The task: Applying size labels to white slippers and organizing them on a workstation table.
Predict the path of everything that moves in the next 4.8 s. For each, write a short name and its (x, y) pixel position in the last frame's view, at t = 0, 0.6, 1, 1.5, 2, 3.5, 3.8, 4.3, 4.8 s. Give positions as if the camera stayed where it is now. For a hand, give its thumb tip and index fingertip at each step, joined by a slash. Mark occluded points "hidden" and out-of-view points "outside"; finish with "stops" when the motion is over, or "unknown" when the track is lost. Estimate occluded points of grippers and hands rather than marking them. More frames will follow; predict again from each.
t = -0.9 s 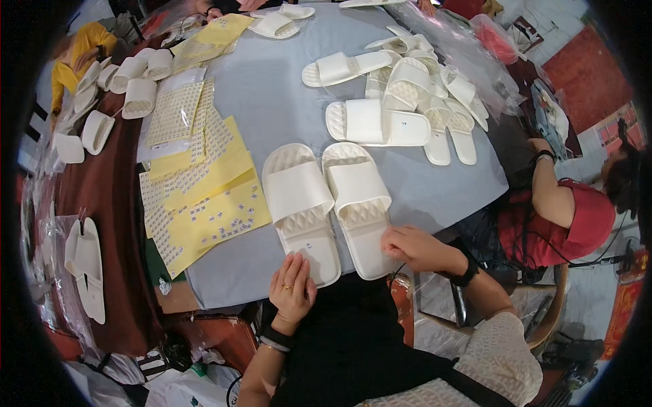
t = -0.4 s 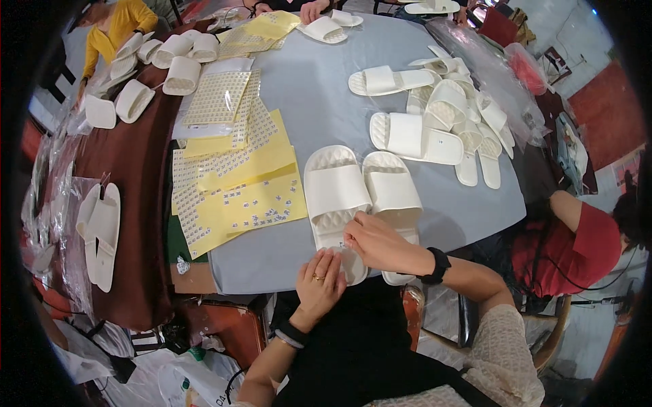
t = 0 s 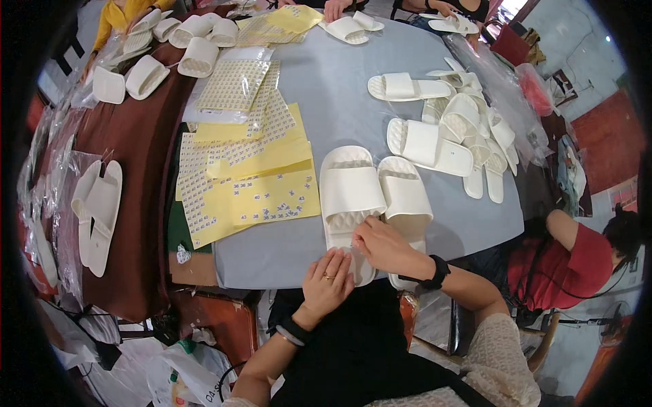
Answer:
left hand: (348, 274)/(349, 255) (350, 273)/(353, 250) (350, 271)/(351, 252) (357, 271)/(354, 243) (345, 264)/(339, 237) (276, 252)/(250, 234) (280, 246)/(254, 226) stops
right hand: (360, 242)/(362, 240) (356, 240)/(360, 237) (357, 238)/(361, 234) (362, 235)/(364, 233) (348, 199)/(350, 194) (324, 177)/(324, 175) (269, 205)/(271, 202) (257, 220)/(255, 215) (302, 231)/(289, 219)

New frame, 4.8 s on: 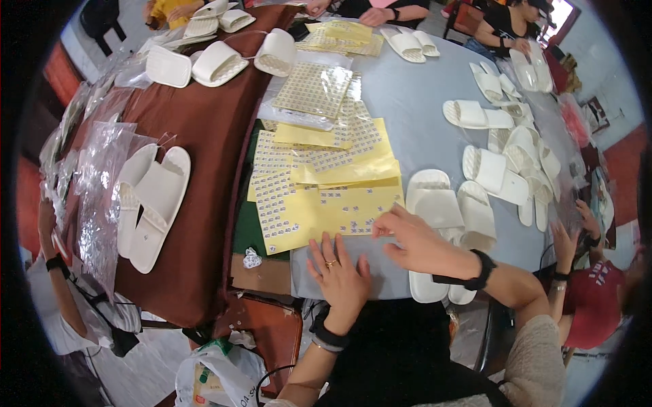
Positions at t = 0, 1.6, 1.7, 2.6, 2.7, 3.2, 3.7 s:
white slide slipper: (432, 226) (432, 226) (432, 226) (432, 226) (432, 226) (432, 226) (452, 240)
white slide slipper: (475, 235) (475, 235) (475, 235) (475, 235) (475, 235) (475, 235) (490, 233)
small size label sticker: (374, 235) (457, 278) (458, 278) (459, 278) (459, 278) hidden hidden
left hand: (361, 259)/(337, 237) (446, 299)/(457, 282) (446, 299)/(457, 282) (444, 300)/(458, 284) (444, 300)/(457, 284) (425, 286)/(428, 281) (389, 269)/(385, 266)
right hand: (391, 246)/(381, 233) (462, 275)/(464, 271) (463, 273)/(464, 270) (464, 274)/(464, 267) (464, 274)/(464, 267) (455, 276)/(460, 248) (448, 259)/(462, 230)

